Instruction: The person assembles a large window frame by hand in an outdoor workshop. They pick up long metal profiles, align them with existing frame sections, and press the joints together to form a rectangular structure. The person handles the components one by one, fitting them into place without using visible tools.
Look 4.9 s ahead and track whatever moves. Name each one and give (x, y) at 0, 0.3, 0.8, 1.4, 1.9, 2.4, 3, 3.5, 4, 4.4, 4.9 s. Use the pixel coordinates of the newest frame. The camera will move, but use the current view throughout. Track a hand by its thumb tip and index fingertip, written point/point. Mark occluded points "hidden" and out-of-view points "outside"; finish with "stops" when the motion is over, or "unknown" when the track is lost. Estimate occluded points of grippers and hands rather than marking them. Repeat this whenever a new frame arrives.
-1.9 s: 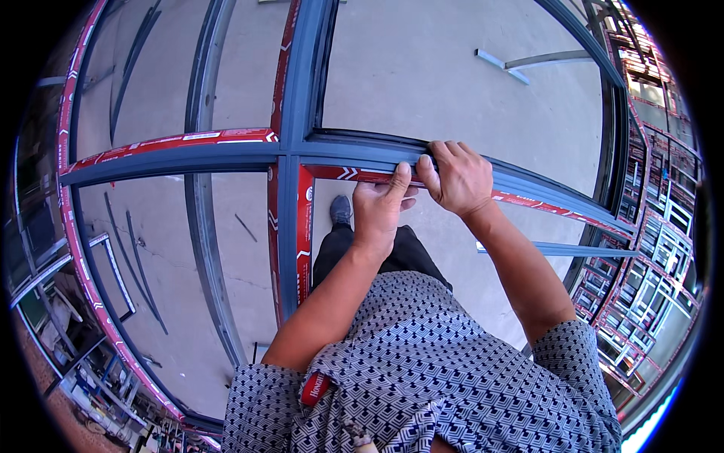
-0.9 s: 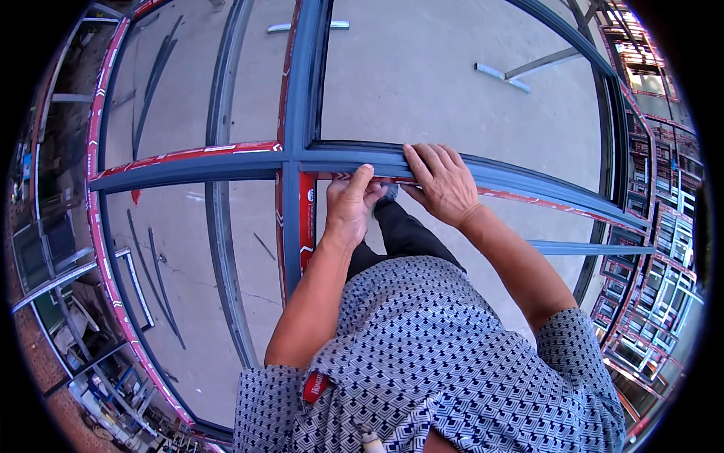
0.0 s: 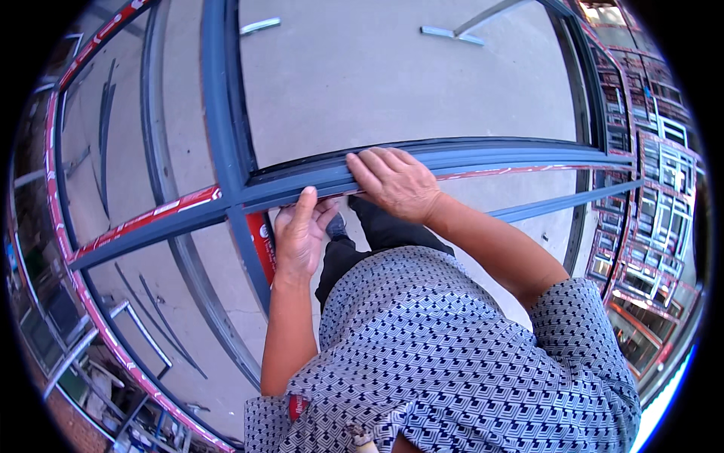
long blue-grey metal glazing strip: (458, 165) (453, 167) (442, 175) (439, 183) (435, 181) (438, 175) (438, 170) (448, 169) (447, 166) (442, 170) (442, 169)
left hand: (308, 191)/(316, 182) (307, 192)/(313, 182) (308, 200)/(319, 189) (307, 211)/(316, 196) (311, 206)/(320, 192) (316, 193)/(325, 188) (321, 182)/(333, 181) (324, 184)/(335, 184) (325, 185)/(339, 185) (322, 186)/(328, 186) (317, 184)/(324, 182)
right hand: (366, 188)/(351, 156) (363, 192)/(348, 156) (370, 191)/(345, 165) (371, 197)/(344, 171) (375, 193)/(349, 166) (369, 193)/(351, 154) (351, 183)/(358, 149) (348, 182)/(371, 155) (349, 179)/(367, 155) (343, 192)/(357, 157) (351, 193)/(347, 154)

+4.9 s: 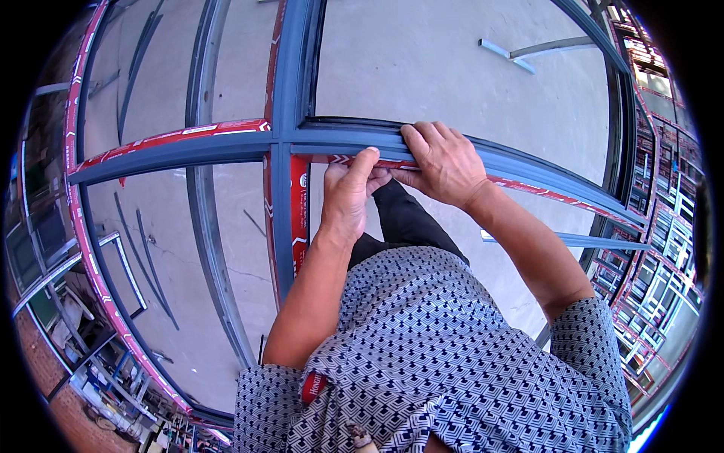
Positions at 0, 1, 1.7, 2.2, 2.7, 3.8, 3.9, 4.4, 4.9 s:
long blue-grey metal glazing strip: (496, 172) (539, 185) (582, 203) (577, 190) (595, 197) (568, 180) (556, 176) (544, 178) (523, 174)
left hand: (370, 150)/(376, 151) (341, 144)/(353, 152) (343, 145)/(360, 156) (372, 127)/(377, 138) (463, 146)/(454, 157) (392, 114)/(386, 134) (301, 108)/(310, 129) (293, 115)/(300, 135) (309, 119)/(319, 141)
right hand: (399, 170)/(407, 131) (420, 180)/(443, 151) (448, 180)/(472, 156) (439, 175)/(463, 148) (594, 195)/(592, 209) (595, 190)/(587, 203) (594, 188)/(586, 201) (601, 195)/(589, 198) (601, 192)/(607, 199)

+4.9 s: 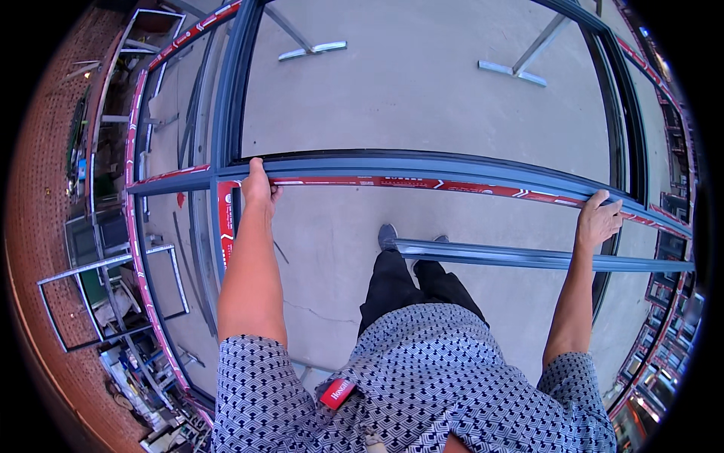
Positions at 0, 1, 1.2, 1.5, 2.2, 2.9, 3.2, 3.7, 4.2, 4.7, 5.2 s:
long blue-grey metal glazing strip: (452, 176) (418, 162) (403, 163) (397, 164) (419, 170) (400, 168) (392, 169) (472, 173) (565, 182) (560, 179) (568, 184)
left hand: (258, 158)/(269, 173) (280, 153)/(293, 168) (285, 150)/(297, 166) (282, 157)/(298, 179) (302, 154)/(289, 162) (292, 149)/(286, 164) (294, 146)/(289, 162) (387, 141)/(376, 153) (373, 138)/(363, 150) (337, 138)/(324, 153) (379, 155)/(364, 147)
right hand: (603, 187)/(618, 198) (413, 183)/(443, 157) (418, 182)/(448, 157) (421, 183)/(451, 157) (423, 187)/(453, 159) (427, 181)/(455, 160) (429, 178)/(460, 164) (423, 174)/(457, 160) (427, 174)/(452, 161) (564, 180)/(575, 184) (574, 179)/(583, 191)

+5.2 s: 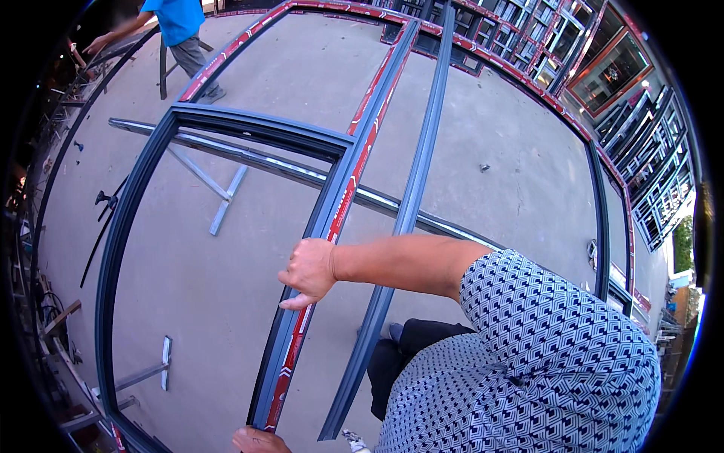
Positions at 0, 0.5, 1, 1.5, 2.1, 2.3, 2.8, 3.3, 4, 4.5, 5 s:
long blue-grey metal glazing strip: (310, 266) (324, 242) (332, 209) (337, 186) (331, 188) (333, 183) (331, 191) (336, 176) (340, 150) (352, 131) (354, 128)
left hand: (252, 423)/(245, 427) (290, 320)/(277, 329) (279, 336)/(264, 344) (295, 294)/(274, 300) (310, 245)/(290, 252) (310, 245)/(289, 252) (313, 243)/(292, 252) (325, 216)/(303, 222) (340, 167)/(321, 154) stops
right hand: (288, 303)/(309, 276) (280, 303)/(296, 287) (310, 206)/(327, 201) (301, 205)/(319, 203) (311, 191)/(317, 184) (330, 140)/(337, 137) (330, 149)/(348, 148) (329, 141)/(349, 146) (322, 142)/(338, 154) (368, 69)/(381, 79) (369, 66)/(381, 77)

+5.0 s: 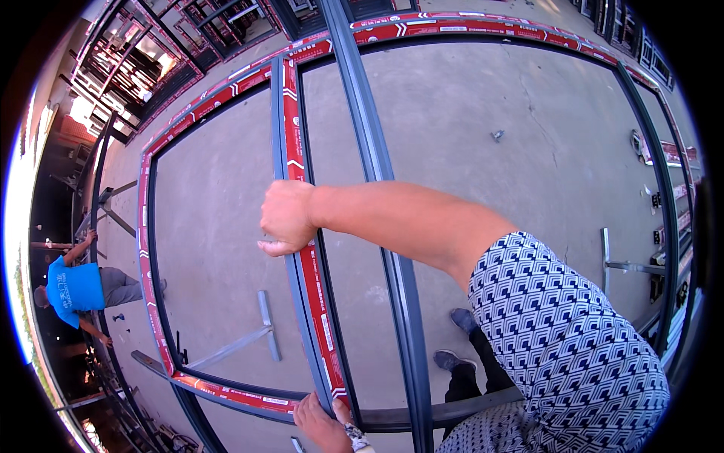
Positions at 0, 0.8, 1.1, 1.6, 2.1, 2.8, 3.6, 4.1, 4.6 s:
long blue-grey metal glazing strip: (317, 362) (314, 359) (312, 358) (308, 355) (312, 345) stops
long blue-grey metal glazing strip: (412, 345) (412, 345) (412, 345) (449, 318) (453, 289) stops
left hand: (336, 400)/(312, 393) (331, 339)/(297, 339) (329, 339)/(300, 339) (328, 339)/(302, 339) (332, 340)/(306, 340) stops
right hand: (265, 247)/(294, 230) (260, 248)/(294, 230) (276, 200)/(279, 176) (357, 169)/(376, 160) (298, 77)/(326, 84) (282, 76)/(317, 65) (282, 55)/(310, 37) (276, 24)/(302, 6) (246, 180)/(268, 174)

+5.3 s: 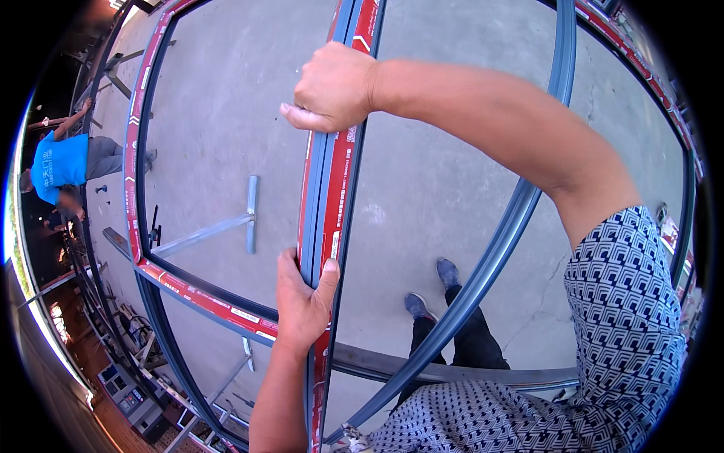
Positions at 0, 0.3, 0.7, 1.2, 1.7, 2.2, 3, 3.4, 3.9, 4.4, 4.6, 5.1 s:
long blue-grey metal glazing strip: (310, 272) (311, 255) (311, 251) (304, 218) (313, 169) (313, 160) (315, 165) (313, 169) (313, 167) (318, 166) (317, 157) (315, 181)
left hand: (333, 259)/(307, 252) (338, 185)/(309, 200) (335, 174)/(309, 199) (328, 152)/(307, 181) (330, 151)/(311, 180) (328, 152)/(306, 178) (326, 152)/(307, 181) (328, 153)/(307, 180) (328, 153)/(309, 182) (329, 149)/(309, 181) (330, 140)/(310, 176) (326, 187)/(302, 194)

